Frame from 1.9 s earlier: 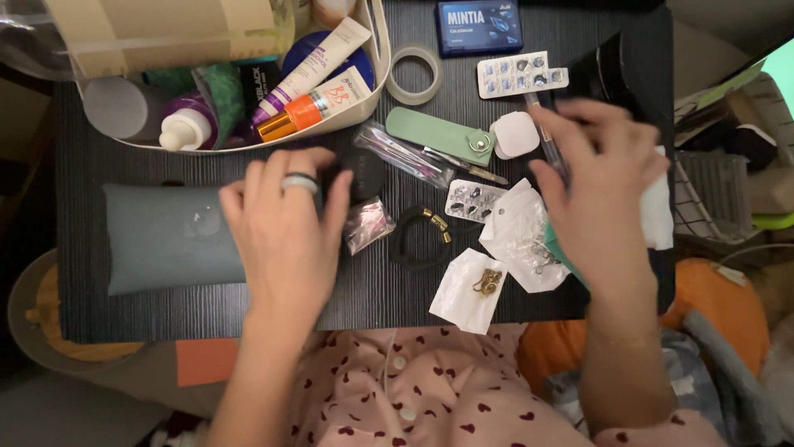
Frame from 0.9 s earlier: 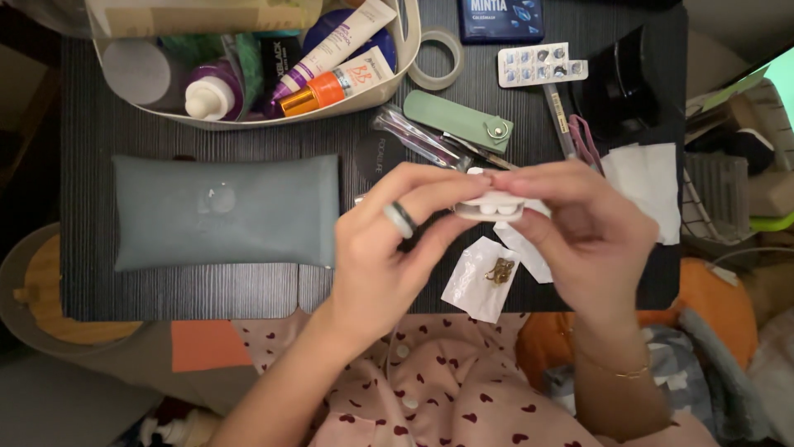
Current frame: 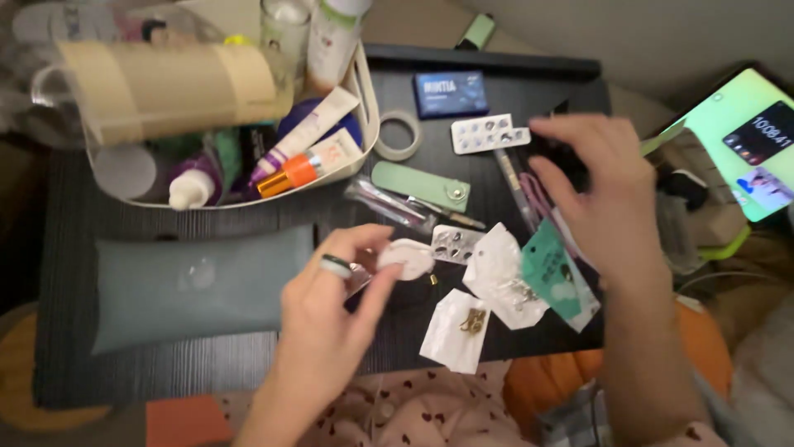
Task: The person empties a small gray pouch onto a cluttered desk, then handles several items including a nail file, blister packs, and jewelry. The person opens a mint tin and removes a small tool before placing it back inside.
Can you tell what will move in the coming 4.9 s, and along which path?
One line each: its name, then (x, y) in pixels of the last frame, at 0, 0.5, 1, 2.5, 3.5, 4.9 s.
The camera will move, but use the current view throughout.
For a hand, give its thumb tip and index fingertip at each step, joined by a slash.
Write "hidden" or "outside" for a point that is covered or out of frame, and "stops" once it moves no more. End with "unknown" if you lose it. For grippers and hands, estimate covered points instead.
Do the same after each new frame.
small white square case: (406, 258) (415, 248) (424, 244) (411, 231) stops
blue-printed blister pack of round pills: (488, 134) (503, 153) (486, 252) (464, 340) (462, 337) (363, 241)
left hand: (399, 268)/(386, 231) (404, 252)/(402, 227) (417, 249)/(422, 221) (421, 278)/(441, 275) (421, 279)/(441, 274) (299, 253)/(295, 229)
right hand: (537, 163)/(544, 132) (518, 182)/(515, 145) (510, 229)/(515, 224) (490, 387)/(476, 370) (474, 382)/(474, 366) (378, 248)/(368, 219)

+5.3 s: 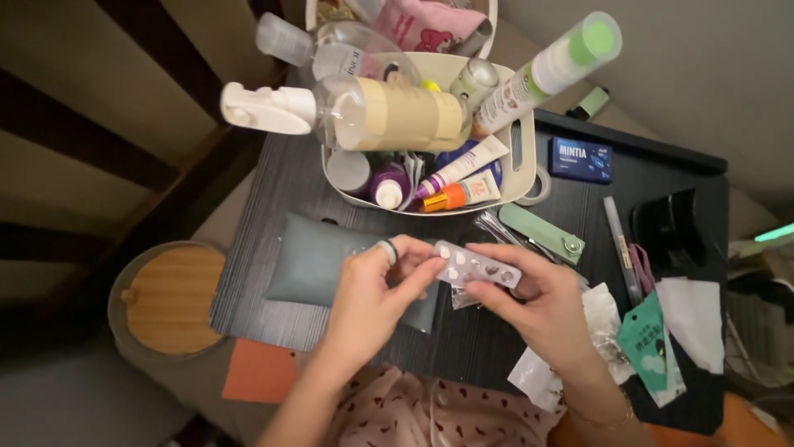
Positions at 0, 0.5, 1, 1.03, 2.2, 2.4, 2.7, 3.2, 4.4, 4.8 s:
small white square case: (513, 270) (513, 270) (513, 270) (513, 270) (513, 270) (513, 270) (513, 270) (513, 270) (508, 254) (507, 248)
blue-printed blister pack of round pills: (475, 267) (611, 284) (702, 318) (707, 319) (651, 301) (640, 303) (622, 301) (616, 265) (577, 198) (577, 198)
silver blister pack of oval pills: (555, 284) (555, 284) (555, 284) (555, 284) (555, 284) (555, 284) (555, 284) (555, 284) (555, 284) (599, 287)
mint green snap case: (541, 233) (541, 233) (541, 233) (541, 233) (541, 233) (541, 233) (541, 233) (541, 233) (577, 225) (580, 223)
left hand: (436, 264)/(432, 260) (565, 285)/(564, 278) (653, 325)/(650, 310) (658, 325)/(657, 309) (625, 313)/(627, 270) (623, 319)/(627, 274) (611, 319)/(611, 277) (560, 300)/(557, 242) (498, 280)/(503, 257) (565, 311)/(562, 261)
right hand: (473, 290)/(473, 251) (619, 305)/(641, 269) (738, 336)/(766, 309) (738, 338)/(766, 311) (690, 327)/(704, 302) (668, 323)/(681, 297) (650, 309)/(658, 288) (657, 275)/(672, 265) (564, 294)/(579, 265) (620, 272)/(634, 264)

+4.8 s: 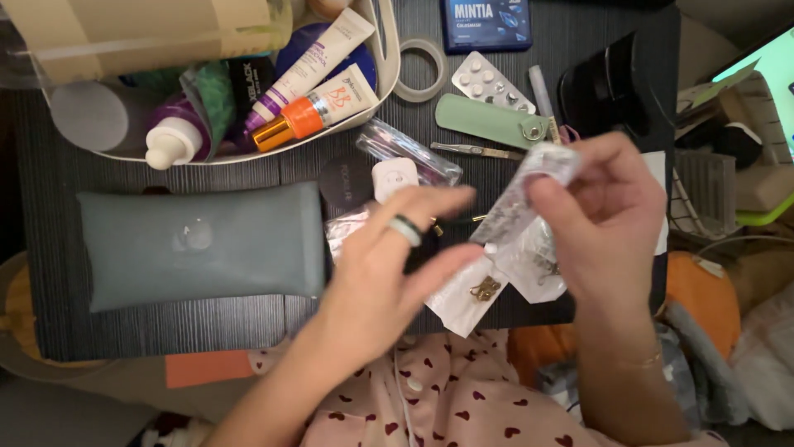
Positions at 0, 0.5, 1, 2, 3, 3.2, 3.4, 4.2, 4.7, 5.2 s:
silver blister pack of oval pills: (525, 199) (532, 225) (529, 224) (525, 228) (625, 188) (511, 205) (522, 218) (523, 247) (517, 258) (507, 255)
left hand: (473, 250)/(459, 188) (464, 254)/(483, 249) (491, 294)/(485, 313) (489, 293)/(512, 298) (470, 283)/(475, 216) (480, 266)/(471, 227) (485, 285)/(501, 274) (438, 244)/(465, 262) (439, 241)/(464, 269) (429, 242)/(454, 269)
right hand: (543, 180)/(560, 166) (572, 219)/(584, 243) (561, 182)/(574, 197) (562, 183)/(574, 205) (623, 152)/(639, 136) (553, 163)/(555, 154) (562, 155)/(563, 151) (603, 226)/(621, 198) (586, 253)/(594, 204) (569, 243)/(584, 206)

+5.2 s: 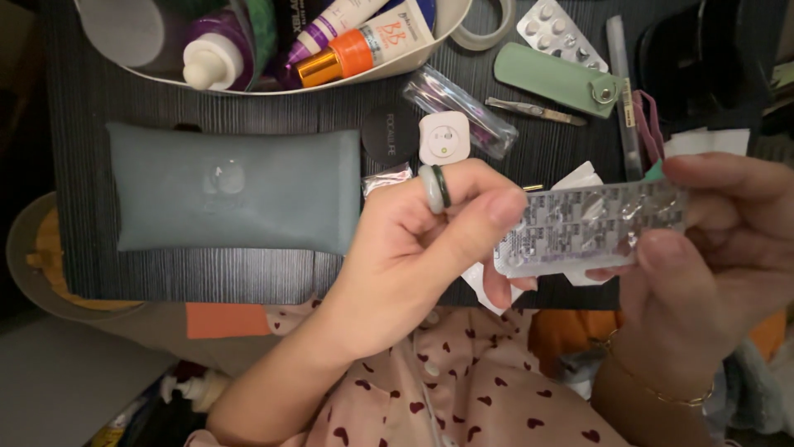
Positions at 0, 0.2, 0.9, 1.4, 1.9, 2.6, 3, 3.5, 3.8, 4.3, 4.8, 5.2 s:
small white square case: (444, 138) (444, 138) (444, 138) (444, 138) (444, 138) (457, 137) (467, 128) (468, 113) stops
blue-printed blister pack of round pills: (558, 35) (558, 35) (558, 35) (558, 35) (558, 35) (558, 35) (555, 32) (613, 152) (636, 164) (669, 207) (623, 225) (655, 199)
silver blister pack of oval pills: (588, 228) (589, 224) (570, 220) (569, 226) (577, 216) (669, 93) (667, 89) stops
left hand: (501, 206)/(520, 240) (496, 204)/(518, 243) (482, 198)/(504, 228) (484, 198)/(508, 213) (493, 201)/(507, 208) (457, 173)/(461, 146) (479, 179)/(485, 151) (553, 184)/(561, 145) (565, 197)/(565, 160) (607, 265)/(586, 234) (575, 175)/(568, 129) (674, 184)/(675, 83)
right hand: (653, 222)/(674, 182) (655, 218)/(673, 170) (605, 244)/(659, 179) (633, 264)/(668, 158) (637, 241)/(690, 159) (692, 111)/(759, 47) (553, 54)/(586, 26) (597, 173)/(616, 174) (739, 120)/(749, 101) (707, 214)/outside (590, 254)/(700, 157) (653, 230)/(705, 227)

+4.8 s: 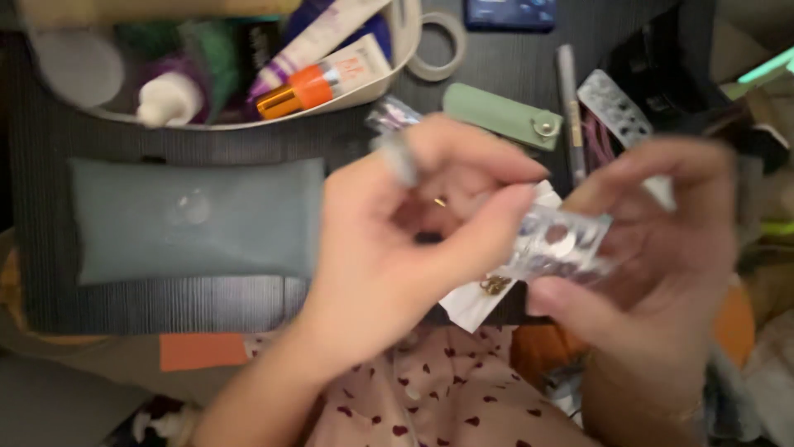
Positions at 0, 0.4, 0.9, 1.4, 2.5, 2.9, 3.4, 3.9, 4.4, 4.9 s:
blue-printed blister pack of round pills: (558, 245) (581, 220) (545, 240) (553, 244) (552, 256) (556, 261) (558, 271) (548, 277) (449, 200) (179, 386)
left hand: (510, 201)/(505, 159) (582, 209)/(583, 121) (537, 198)/(553, 178) (541, 204)/(555, 180) (532, 205)/(550, 198) (536, 212)/(554, 196) (531, 223)/(551, 210) (520, 232)/(540, 218) (398, 203)/(410, 164) (161, 403)/(123, 383)
right hand: (538, 271)/(623, 182) (589, 248)/(634, 244) (546, 261)/(531, 215) (567, 266)/(558, 246) (568, 274)/(568, 260) (567, 283)/(577, 271) (562, 293)/(578, 282) (557, 300)/(562, 293) (464, 238)/(491, 195) (225, 377)/(192, 392)

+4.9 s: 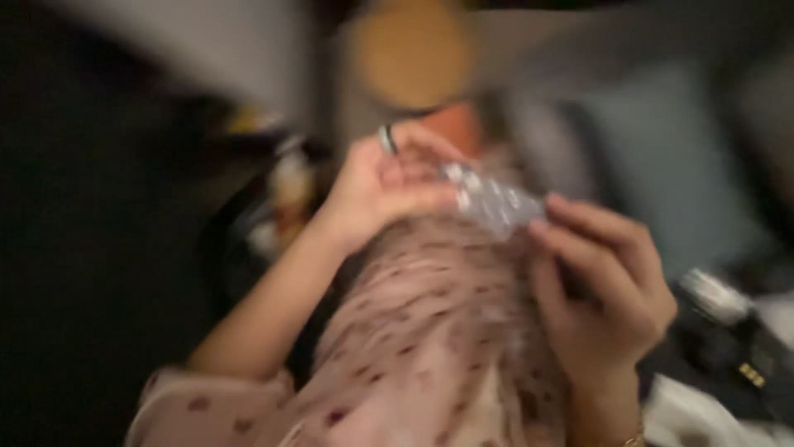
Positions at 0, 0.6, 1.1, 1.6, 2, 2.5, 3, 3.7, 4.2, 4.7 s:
blue-printed blister pack of round pills: (494, 201) (283, 259) hidden hidden hidden hidden hidden hidden hidden hidden
left hand: (449, 194)/(450, 156) (274, 269)/(266, 269) (342, 231)/(329, 227) (734, 232)/(786, 200) (757, 264)/outside (788, 322)/outside outside outside outside outside
right hand: (545, 234)/(546, 221) (366, 270)/(357, 256) (487, 272)/(475, 245) outside outside outside outside outside outside outside

